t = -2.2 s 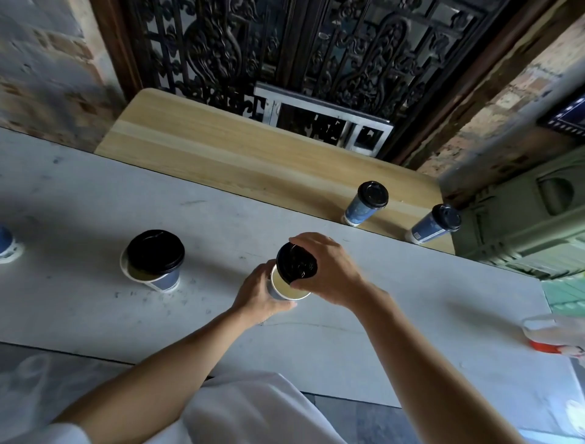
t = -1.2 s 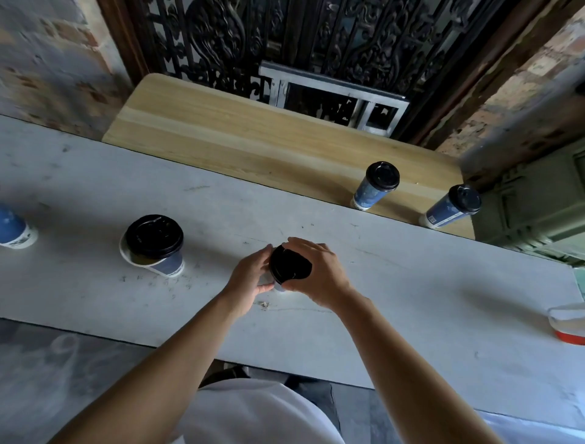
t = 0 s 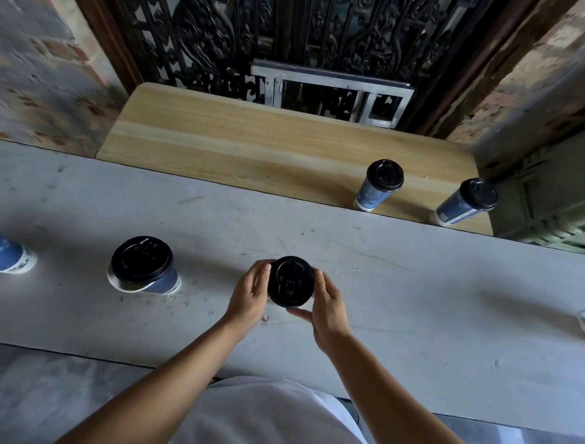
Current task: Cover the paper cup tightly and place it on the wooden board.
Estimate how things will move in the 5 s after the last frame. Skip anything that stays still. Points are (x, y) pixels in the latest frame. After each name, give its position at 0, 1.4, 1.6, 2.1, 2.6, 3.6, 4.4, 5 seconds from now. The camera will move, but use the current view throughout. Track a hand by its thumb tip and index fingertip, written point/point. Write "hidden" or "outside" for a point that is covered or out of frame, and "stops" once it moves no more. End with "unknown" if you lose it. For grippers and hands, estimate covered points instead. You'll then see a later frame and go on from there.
left hand: (265, 266)/(280, 265) (275, 252)/(278, 266) (275, 253)/(283, 261) (276, 252)/(285, 261) (276, 253)/(290, 252) (286, 316)/(298, 264) (281, 304)/(290, 257) (249, 258)/(250, 251)
right hand: (316, 269)/(298, 270) (323, 265)/(306, 265) (322, 266)/(305, 265) (323, 264)/(308, 263) (321, 266)/(308, 262) (292, 318)/(296, 268) (291, 310)/(290, 261) (283, 317)/(296, 279)

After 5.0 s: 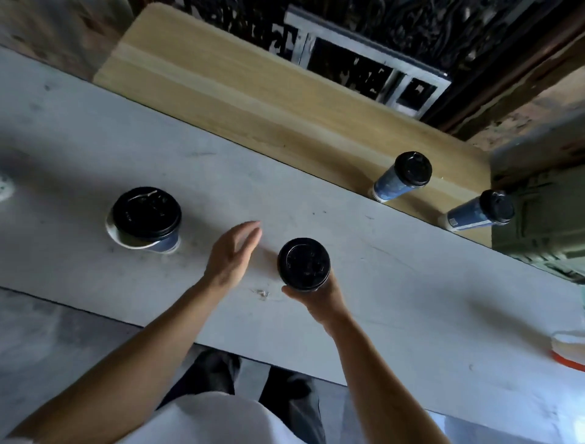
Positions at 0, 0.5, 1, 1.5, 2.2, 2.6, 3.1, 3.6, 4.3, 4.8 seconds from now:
blue paper cup: (303, 276) (323, 239) (347, 156) (339, 150) (340, 154) (341, 155) (346, 159) (351, 158) (343, 155) (343, 154)
black plastic cup lid: (303, 264) (309, 225) (318, 192) (310, 189) (316, 188) (317, 190) (325, 192) (328, 189) (322, 186) (317, 183)
left hand: (265, 232)/(262, 223) (280, 250)/(245, 224) (278, 248)/(242, 222) stops
right hand: (287, 296)/(304, 259) (310, 256)/(314, 214) (359, 179)/(318, 146) (347, 167)/(310, 141) (354, 170)/(319, 146) (354, 174)/(321, 149) (361, 177)/(327, 152) (361, 175)/(332, 150) (352, 170)/(323, 147) (350, 169)/(323, 143)

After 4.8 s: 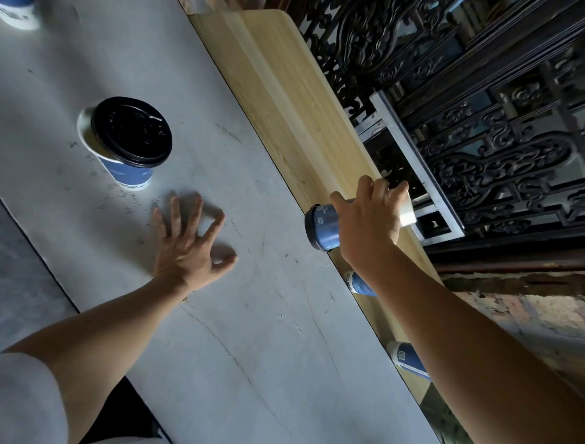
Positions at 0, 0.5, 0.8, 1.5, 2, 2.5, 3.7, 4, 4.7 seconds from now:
blue paper cup: (351, 222) (344, 214) (348, 208) (330, 216) stops
black plastic cup lid: (313, 227) (337, 190) (366, 181) (355, 206) stops
blue paper cup: (125, 168) (125, 168) (125, 168) (125, 168) (125, 168) (125, 168) (117, 146) (115, 146) (106, 135)
left hand: (235, 258)/(219, 216) (231, 258)/(218, 216) (230, 260)/(217, 218) (229, 258)/(218, 219) (232, 259)/(220, 223) (90, 359)/(82, 355) (96, 174)/(148, 118) (102, 175)/(141, 126) (109, 168)/(143, 122)
right hand: (349, 238)/(342, 199) (333, 228)/(355, 196) (332, 206)/(361, 195) (318, 213)/(348, 215) (267, 301)/(279, 287) outside/(195, 392) (101, 116)/(156, 101) (114, 137)/(167, 105) (86, 138)/(135, 95)

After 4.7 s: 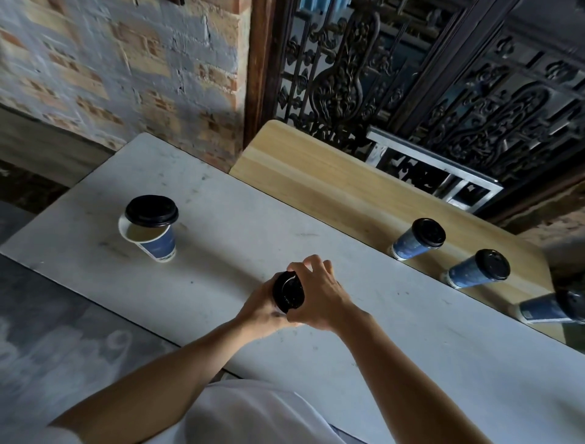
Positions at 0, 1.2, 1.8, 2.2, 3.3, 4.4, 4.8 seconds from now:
blue paper cup: (283, 300) (286, 310) (293, 315) (293, 316) (288, 322) (296, 328) (295, 323)
black plastic cup lid: (291, 291) (297, 299) (297, 302) (296, 302) (294, 302) (300, 314) (297, 314)
left hand: (307, 321)/(301, 280) (277, 276)/(289, 286) (280, 274)/(289, 289) (282, 275)/(289, 287) (269, 289)/(282, 296) (283, 290)/(281, 304) (268, 312)/(276, 313)
right hand: (290, 313)/(289, 268) (293, 313)/(303, 274) (324, 294)/(305, 296) (323, 295)/(306, 296) (321, 301)/(306, 299) (328, 305)/(312, 306) (325, 305)/(313, 304)

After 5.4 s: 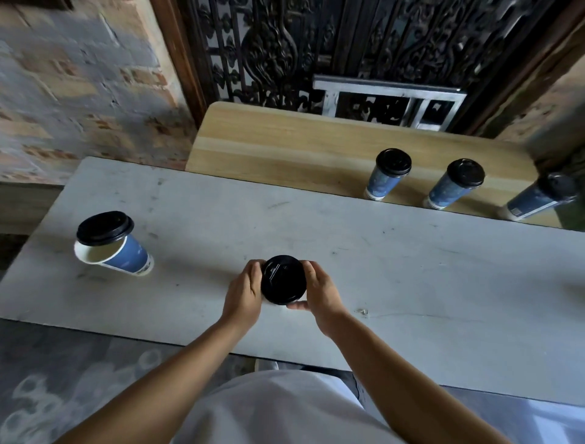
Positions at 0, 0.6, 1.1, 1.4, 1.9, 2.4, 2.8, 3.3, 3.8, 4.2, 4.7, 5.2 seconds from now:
blue paper cup: (282, 288) (277, 284) (278, 286) (278, 280) (279, 276) (279, 279) (279, 284) (280, 279) (283, 278) (315, 267) (346, 237) (356, 187)
black plastic cup lid: (283, 279) (281, 272) (280, 266) (279, 267) (281, 266) (281, 266) (281, 267) (282, 266) (281, 267) (305, 248) (328, 215) (326, 202)
left hand: (256, 264)/(266, 270) (253, 266)/(264, 268) (255, 246)/(260, 264) (257, 249)/(261, 260) (259, 250)/(279, 243) (258, 246)/(280, 242) (257, 249)/(277, 244) (259, 248)/(280, 240) (260, 262)/(269, 253) (290, 268)/(295, 259) (303, 262)/(296, 250) (304, 271)/(268, 265)
right hand: (302, 266)/(291, 267) (302, 263)/(291, 262) (303, 254)/(289, 254) (302, 257)/(289, 254) (298, 259)/(289, 245) (297, 260)/(287, 246) (297, 261)/(282, 247) (298, 258)/(285, 244) (296, 297)/(286, 259) (305, 278)/(308, 245) (338, 251)/(344, 223) (361, 204)/(339, 170)

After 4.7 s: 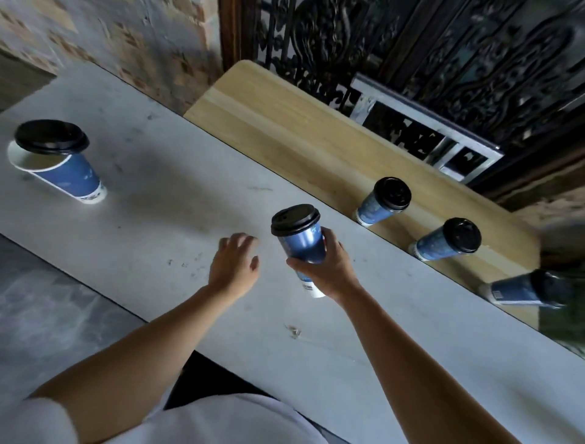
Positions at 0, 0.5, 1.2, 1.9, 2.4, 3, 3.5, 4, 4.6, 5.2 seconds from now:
blue paper cup: (304, 250) (333, 203) (304, 196) (312, 207) (324, 211) (323, 211) (323, 212) (337, 212) (306, 195) (320, 175)
black plastic cup lid: (295, 220) (297, 205) (271, 223) (279, 232) (291, 237) (291, 236) (291, 238) (306, 242) (275, 206) (322, 147)
left hand: (255, 257)/(254, 242) (254, 266)/(223, 246) (247, 265)/(222, 245) (246, 265)/(222, 245) (247, 264)/(221, 244) (247, 265)/(221, 245) (246, 265)/(221, 245) (246, 265)/(221, 245) (246, 264)/(220, 244) (241, 259)/(216, 242)
right hand: (288, 262)/(310, 235) (332, 222)/(323, 177) (297, 203)/(289, 183) (308, 215)/(299, 194) (321, 221)/(310, 198) (319, 219)/(311, 198) (318, 221)/(310, 199) (320, 211)/(323, 195) (310, 204)/(303, 182) (301, 180)/(327, 165)

